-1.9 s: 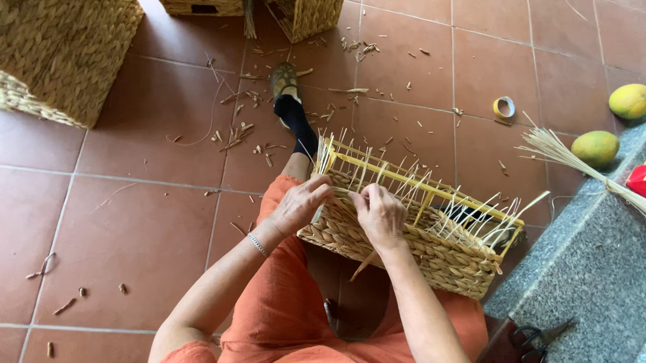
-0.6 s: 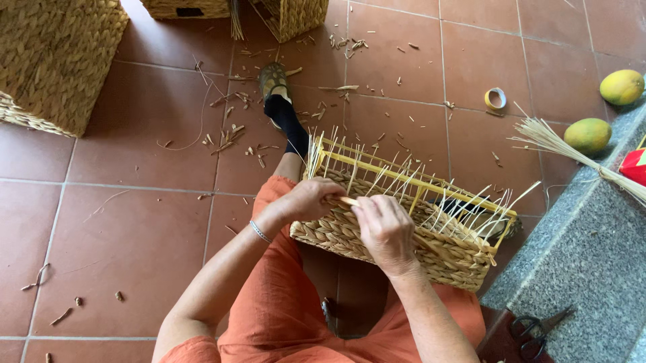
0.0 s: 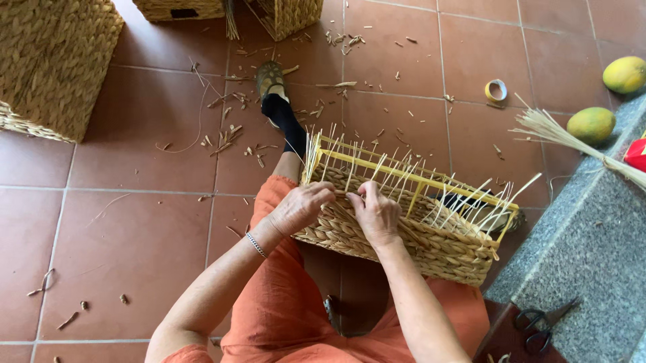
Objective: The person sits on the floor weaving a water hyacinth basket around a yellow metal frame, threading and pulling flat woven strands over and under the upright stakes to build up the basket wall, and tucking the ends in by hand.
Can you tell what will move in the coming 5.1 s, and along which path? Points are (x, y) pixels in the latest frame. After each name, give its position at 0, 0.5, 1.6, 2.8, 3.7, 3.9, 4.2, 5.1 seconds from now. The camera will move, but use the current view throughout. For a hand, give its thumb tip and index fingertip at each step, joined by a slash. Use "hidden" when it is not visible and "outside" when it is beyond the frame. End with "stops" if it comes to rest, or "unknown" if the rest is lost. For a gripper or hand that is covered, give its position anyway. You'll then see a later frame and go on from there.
woven basket with yellow metal frame: (406, 214) (385, 224) (329, 209) (397, 215) stops
dried water hyacinth strand: (348, 199) (359, 238) (315, 235) (376, 246) (339, 212) (342, 213) (355, 209) (347, 220)
dried water hyacinth strand: hidden hidden outside (417, 250) (410, 240) (412, 242) (424, 251) (418, 252)
left hand: (320, 202)/(333, 197) (315, 198)/(321, 192) (264, 192)/(266, 187) (307, 217)/(312, 210) (323, 192)/(328, 175) (329, 192)/(335, 184) (326, 201)/(339, 188) (324, 209)/(331, 203)
right hand: (350, 193)/(363, 194) (446, 272)/(452, 276) outside (328, 208)/(339, 208) (337, 226)/(349, 208) (346, 225)/(352, 212) (364, 209)/(367, 206) (352, 203)/(367, 207)

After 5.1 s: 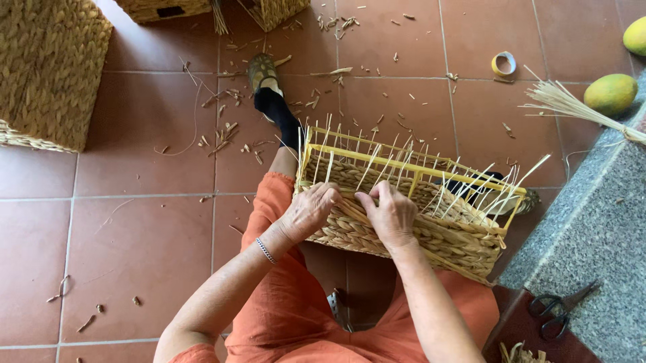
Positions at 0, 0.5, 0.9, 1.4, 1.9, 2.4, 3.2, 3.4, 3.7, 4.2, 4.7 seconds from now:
dried water hyacinth strand: (353, 212) (359, 208) (365, 207) (370, 205) (365, 201) (366, 206) (420, 231) (434, 218) (383, 162) (416, 183) (416, 196)
dried water hyacinth strand: (429, 242) (433, 249) (431, 242) (438, 237) (445, 233) (449, 256) (461, 254) (462, 254) (454, 250) (444, 248) (445, 247)
left hand: (329, 202)/(336, 196) (340, 188)/(354, 168) (345, 193)/(359, 185) (357, 217)/(350, 201) (345, 208)/(352, 199) (352, 187)/(351, 179) (352, 214)/(365, 199) (359, 209)/(365, 198) (358, 199)/(355, 185) (362, 199)/(363, 191) (360, 208)/(369, 198)
right hand: (358, 194)/(374, 198) (365, 215)/(376, 209) (374, 219)/(378, 210) (379, 204)/(384, 200) (368, 199)/(383, 200) (372, 209)/(384, 212) (395, 226)/(392, 215) (397, 220)/(392, 212) (376, 209)/(380, 197) (369, 211)/(370, 207) (382, 209)/(391, 192)

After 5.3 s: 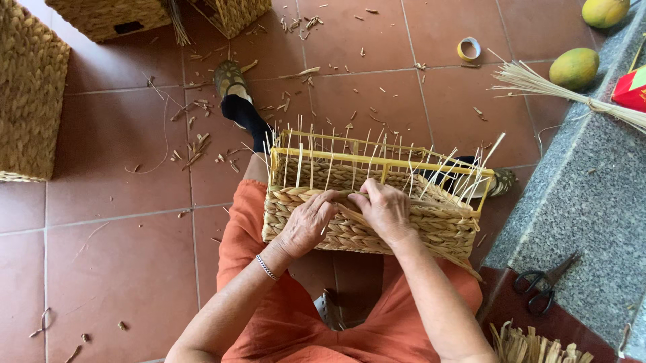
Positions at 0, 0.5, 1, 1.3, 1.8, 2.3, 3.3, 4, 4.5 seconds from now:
dried water hyacinth strand: (414, 237) (414, 238) (393, 223) (411, 183) (399, 181) (419, 172) (422, 226) (438, 215) (440, 214)
left hand: (331, 215)/(334, 207) (340, 189)/(335, 170) (337, 210)/(353, 194) (348, 195)/(345, 193) (342, 192)/(337, 184) (350, 204)/(357, 192) (348, 191)/(350, 171) (349, 215)/(362, 198) (352, 194)/(347, 182)
right hand: (350, 196)/(364, 193) (366, 209)/(372, 204) (375, 224)/(382, 212) (369, 210)/(372, 208) (363, 175)/(361, 172) (360, 212)/(358, 202) (381, 216)/(389, 219) (392, 219)/(389, 212) (370, 193)/(373, 176)

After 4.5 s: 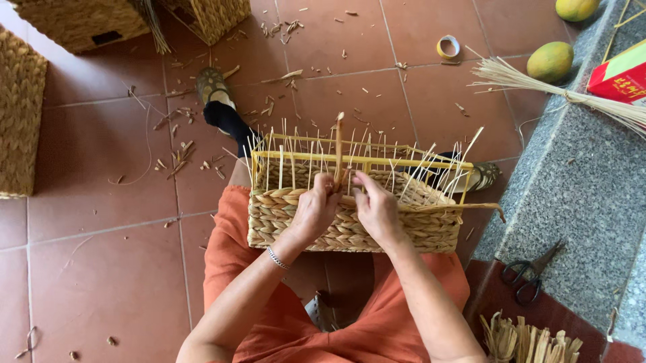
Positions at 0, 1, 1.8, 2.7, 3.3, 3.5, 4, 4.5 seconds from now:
dried water hyacinth strand: (424, 209) (419, 209) (414, 215) (407, 232) (423, 120) (385, 127) (327, 105) (315, 142)
left hand: (338, 194)/(331, 182) (341, 215)/(347, 205) (343, 203)/(344, 199) (346, 201)/(356, 191) (349, 187)/(346, 175) (353, 184)/(347, 177) (369, 197)/(359, 196) (248, 195)/(242, 185)
right hand: (355, 192)/(357, 175) (359, 206)/(368, 200) (360, 202)/(369, 199) (427, 254)/(448, 225) (384, 184)/(384, 182) (368, 179)/(365, 175) (363, 179)/(359, 167) (389, 197)/(383, 188)

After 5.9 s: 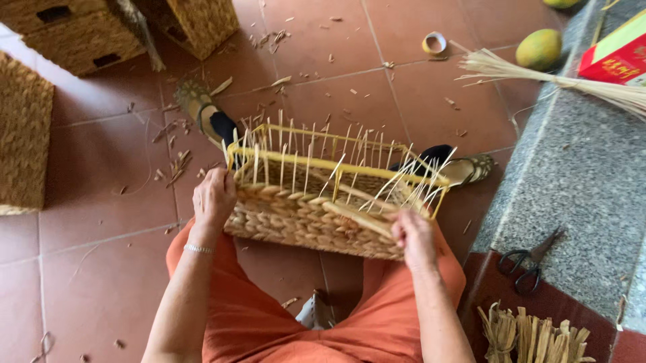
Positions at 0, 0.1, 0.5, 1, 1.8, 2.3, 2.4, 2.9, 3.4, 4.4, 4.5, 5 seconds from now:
woven basket with yellow metal frame: (331, 194) (332, 193) (334, 194) (334, 191) (333, 190) (333, 191) (333, 191) (332, 191) (330, 193) (312, 208) (311, 207) (322, 197)
dried water hyacinth strand: (368, 199) (376, 202) (385, 203) (389, 217) (389, 208) (391, 217) (391, 217) (388, 213) (387, 216) (358, 240) (358, 239) (379, 238)
dried water hyacinth strand: hidden hidden hidden hidden hidden hidden hidden hidden hidden outside outside (512, 338)
left hand: (231, 172)/(228, 174) (233, 170)/(229, 172) (234, 172)/(230, 173) (310, 199)/(315, 192) (341, 198)/(337, 188) (344, 195)/(339, 187) (344, 196)/(341, 188) (347, 208)/(350, 201) (343, 205)/(341, 200) (323, 212)/(321, 206) (322, 213)/(321, 206) (332, 209)/(334, 207)
right hand: (406, 213)/(394, 218) (422, 216)/(411, 222) (432, 220)/(416, 226) (416, 247)/(413, 244) (360, 193)/(361, 176) (357, 200)/(359, 196) (354, 207)/(355, 205) (363, 201)/(369, 197) (356, 204)/(365, 207) (526, 360)/outside (522, 361)/outside (477, 278)/(481, 277)

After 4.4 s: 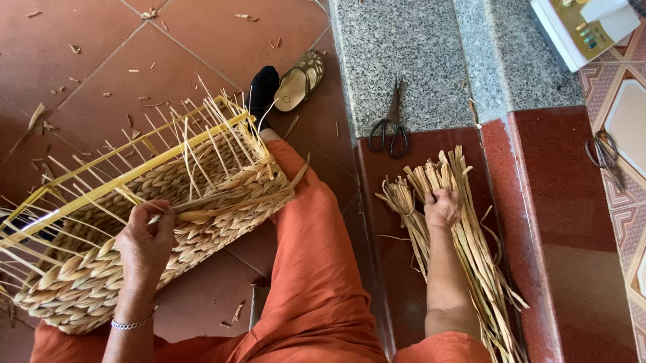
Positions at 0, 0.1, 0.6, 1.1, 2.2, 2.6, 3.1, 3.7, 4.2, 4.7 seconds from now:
woven basket with yellow metal frame: (156, 217) (155, 217) (150, 201) (151, 196) (159, 190) (163, 188) (166, 185) (159, 187) (156, 188) (149, 191)
dried water hyacinth strand: (232, 207) (231, 206) (243, 192) (229, 177) (235, 171) (212, 144) (224, 131) (206, 131) (219, 124) (228, 158)
dried water hyacinth strand: (464, 237) (463, 237) (393, 186) (318, 164) (316, 148) (321, 145) (320, 148) (320, 160) stops
left hand: (172, 212)/(166, 207) (172, 213)/(166, 207) (173, 203)/(171, 201) (183, 212)/(179, 206) (194, 188)/(196, 178) (195, 174)/(192, 178) (188, 171)/(182, 173) (185, 171)/(170, 166) (192, 175)/(184, 169) (198, 183)/(194, 177)
right hand: (426, 187)/(432, 186) (425, 189)/(429, 189) (344, 160)/(347, 157) (194, 187)/(204, 181) (235, 184)/(234, 179) (207, 156)/(206, 155) (223, 167)/(222, 162) (200, 169)/(199, 158) (203, 179)/(197, 176) (204, 167)/(201, 154)

